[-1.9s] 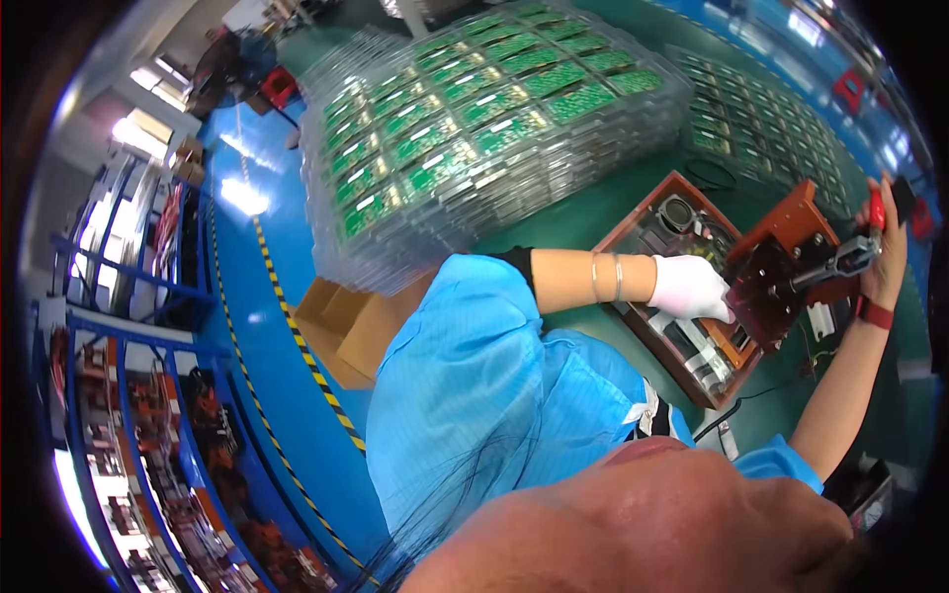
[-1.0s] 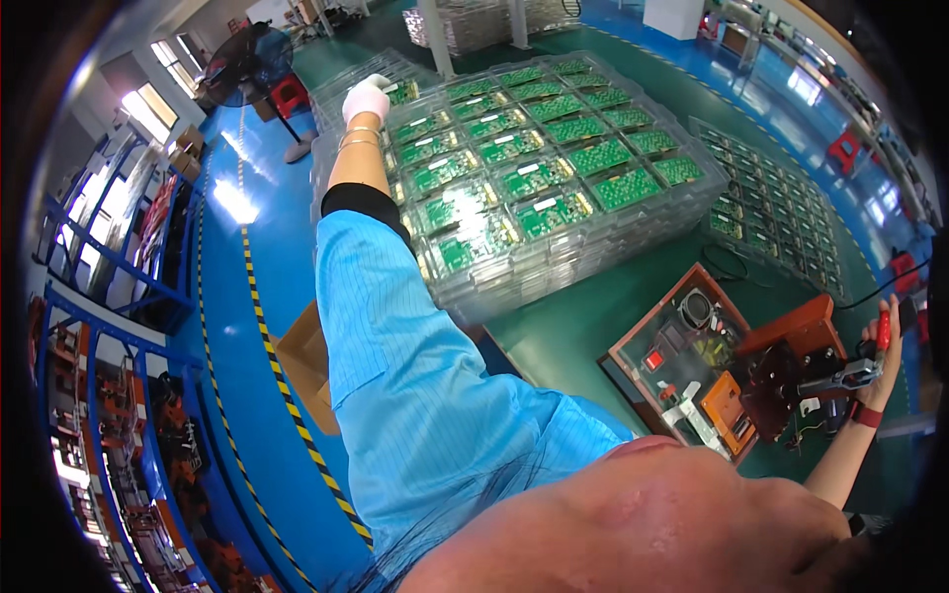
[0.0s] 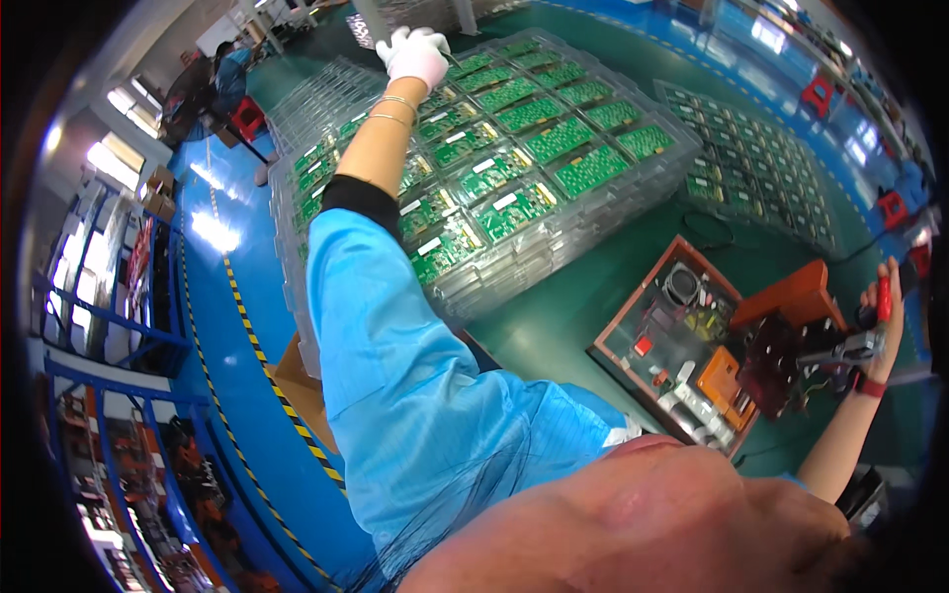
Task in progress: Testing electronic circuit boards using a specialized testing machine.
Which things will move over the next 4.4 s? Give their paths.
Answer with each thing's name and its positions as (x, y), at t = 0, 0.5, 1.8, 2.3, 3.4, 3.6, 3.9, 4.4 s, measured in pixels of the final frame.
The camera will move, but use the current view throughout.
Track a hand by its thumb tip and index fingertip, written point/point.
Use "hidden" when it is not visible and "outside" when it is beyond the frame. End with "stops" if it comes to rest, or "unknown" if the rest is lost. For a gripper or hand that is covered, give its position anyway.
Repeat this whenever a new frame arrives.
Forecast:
green circuit board: (446, 62) (679, 315) (705, 329) (702, 363) (721, 384) stops
black remote control: hidden hidden hidden hidden hidden (916, 284) (835, 439) (803, 450)
red-handled clamp lever: (884, 298) (871, 263) hidden hidden hidden (876, 280) (838, 366) (766, 386)
left hand: (429, 66)/(438, 62) (673, 282)/(686, 291) (660, 322)/(684, 310) (672, 349)/(702, 339) (681, 401)/(700, 373) (661, 385)/(679, 357) (632, 330)/(645, 301) (631, 324)/(662, 299)
right hand: (892, 282)/(886, 256) (877, 249)/(866, 236) (890, 250)/(876, 245) (892, 254)/(877, 254) (872, 304)/(859, 304) (897, 269)/(892, 245) (826, 398)/(839, 384) (782, 440)/(798, 419)

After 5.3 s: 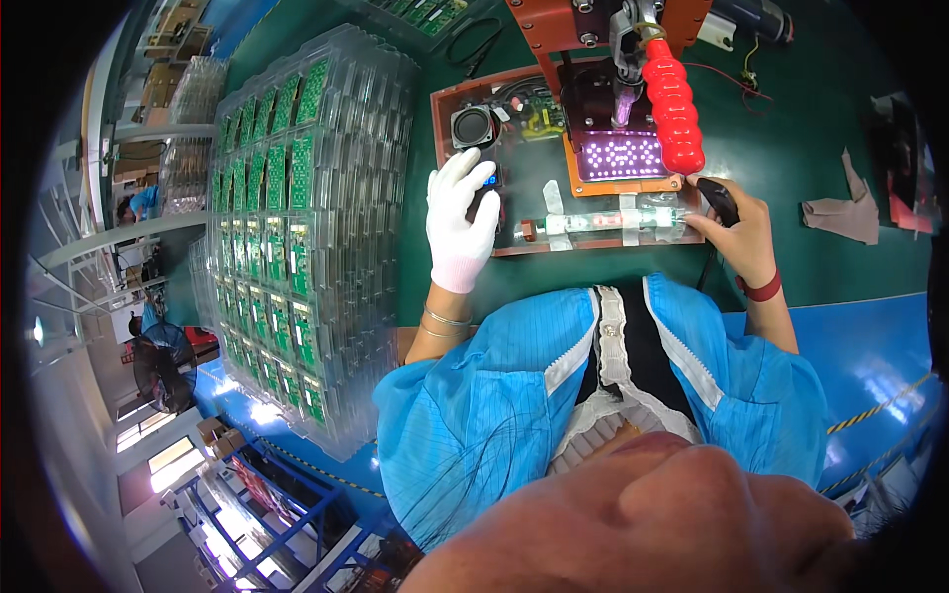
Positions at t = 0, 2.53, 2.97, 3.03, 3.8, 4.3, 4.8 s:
black remote control: (718, 200) (734, 185) (734, 185) (735, 185) (753, 169) (741, 172) (740, 172)
right hand: (692, 216)/(695, 179) (730, 177)/(713, 157) (731, 177)/(714, 156) (730, 178)/(715, 157) (766, 162)/(746, 135) (736, 179)/(733, 131) (734, 178)/(731, 132)

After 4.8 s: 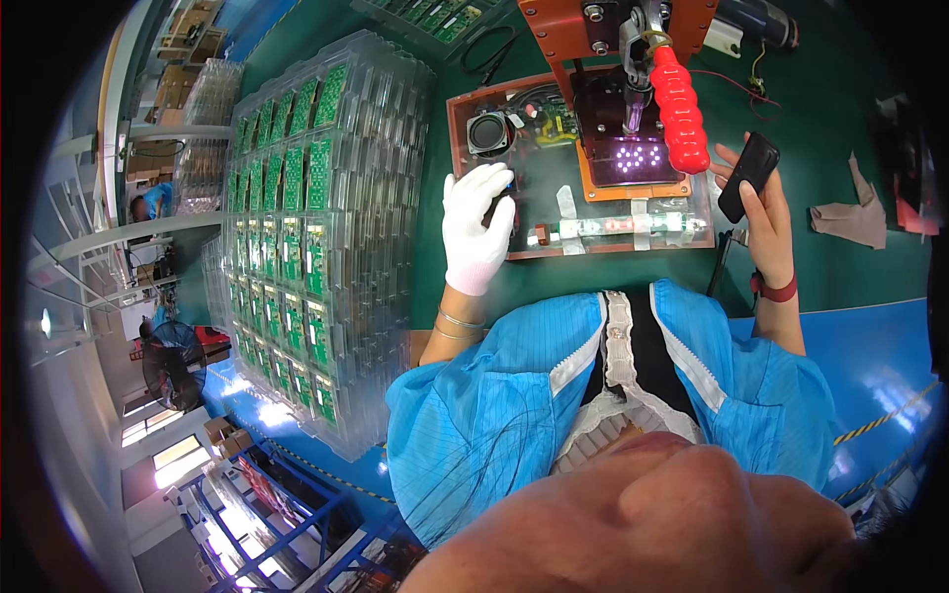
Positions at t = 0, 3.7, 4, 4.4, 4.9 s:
black remote control: (749, 176) (752, 175) (751, 175) (766, 192) (668, 269)
right hand: (743, 183)/(740, 137) (750, 176)/(749, 136) (748, 176)/(746, 137) (768, 187)/(751, 149) (663, 271)/(658, 238)

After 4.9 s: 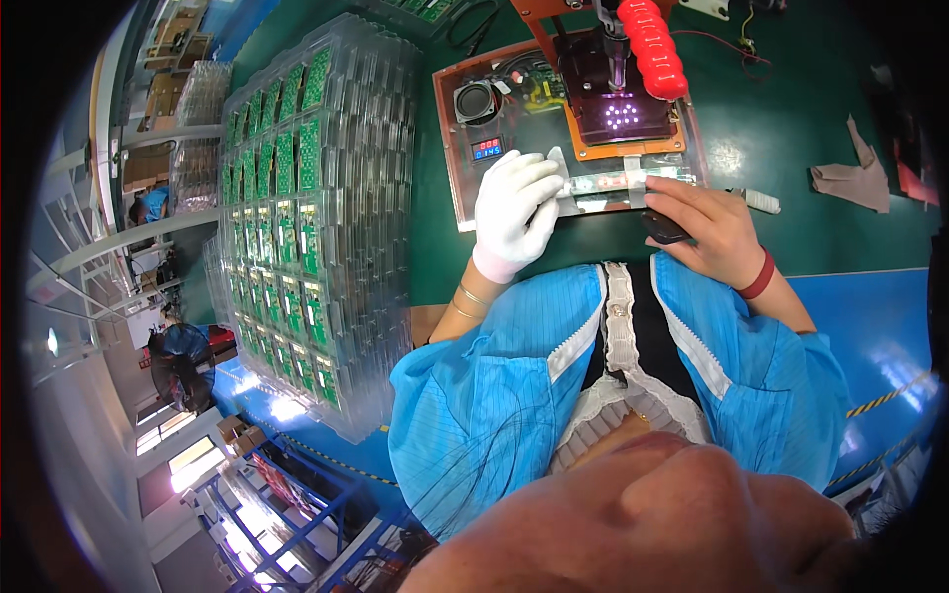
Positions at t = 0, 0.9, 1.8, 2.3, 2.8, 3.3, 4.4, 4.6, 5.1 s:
black remote control: (666, 227) (668, 218) (650, 209) (649, 209) (650, 210) (651, 211) (654, 205) stops
right hand: (661, 230)/(653, 195) (664, 221)/(657, 189) (657, 219)/(649, 174) (660, 223)/(648, 175) unknown

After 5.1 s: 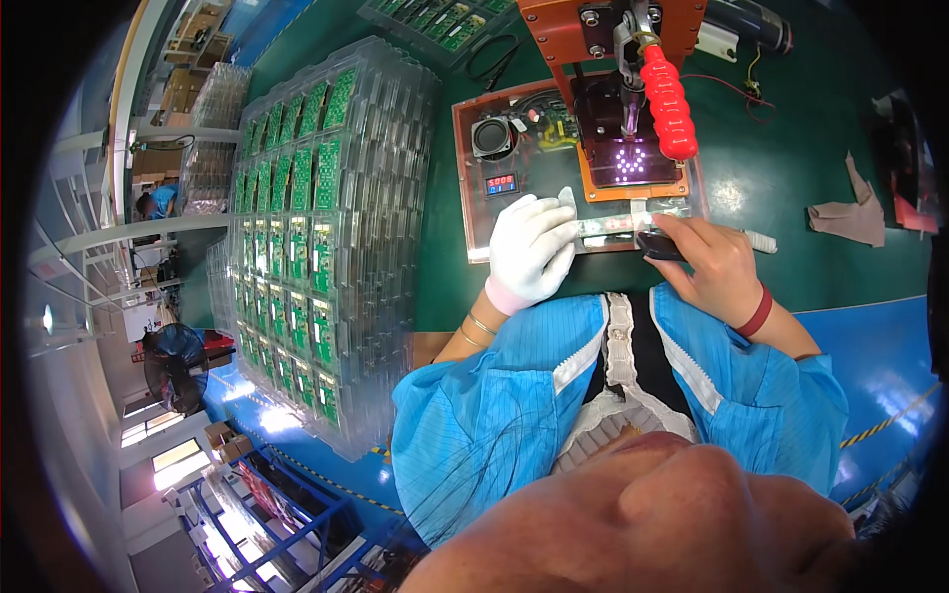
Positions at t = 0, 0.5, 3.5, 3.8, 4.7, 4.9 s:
black remote control: (660, 245) (694, 231) hidden (698, 219) stops
right hand: (666, 254)/(662, 215) (693, 227)/(664, 210) unknown

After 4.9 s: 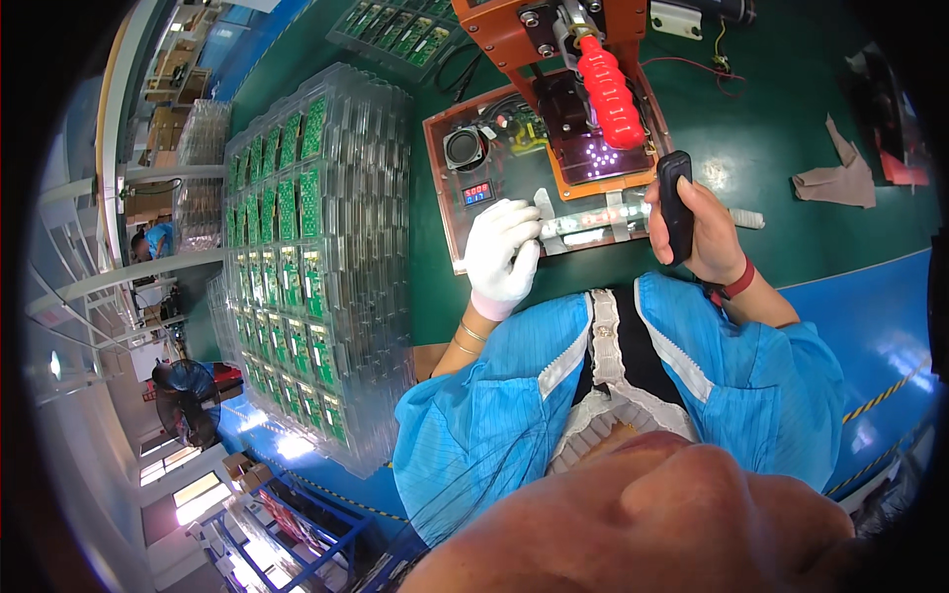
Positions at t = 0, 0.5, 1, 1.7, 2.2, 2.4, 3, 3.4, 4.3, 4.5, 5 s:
green circuit board: (599, 154) (599, 154) (599, 154) (599, 154) (599, 154) (599, 154) (599, 154) (599, 154) (599, 154) (613, 173) (409, 222)
black remote control: (676, 206) (677, 214) (717, 185) (699, 186) (701, 219) (719, 205) (780, 207) (668, 186) hidden outside hidden
red-handled clamp lever: (609, 95) (609, 95) (609, 95) (609, 95) (609, 95) (609, 95) (609, 95) (606, 82) outside outside outside
left hand: (542, 243)/(544, 230) (539, 241)/(542, 226) (540, 242)/(544, 227) (490, 240)/(492, 227) (486, 240)/(488, 228) (483, 242)/(479, 217) (485, 239)/(472, 197) (469, 234)/(450, 203) (615, 202)/(608, 177) (589, 184)/(589, 166) (366, 241)/(381, 213)
right hand: (680, 178)/(642, 192) (681, 188)/(646, 195) (719, 173)/(689, 154) (681, 214)/(679, 176) (689, 238)/(680, 203) (696, 223)/(692, 187) (716, 184)/(741, 150) (619, 136)/(617, 123) outside outside outside

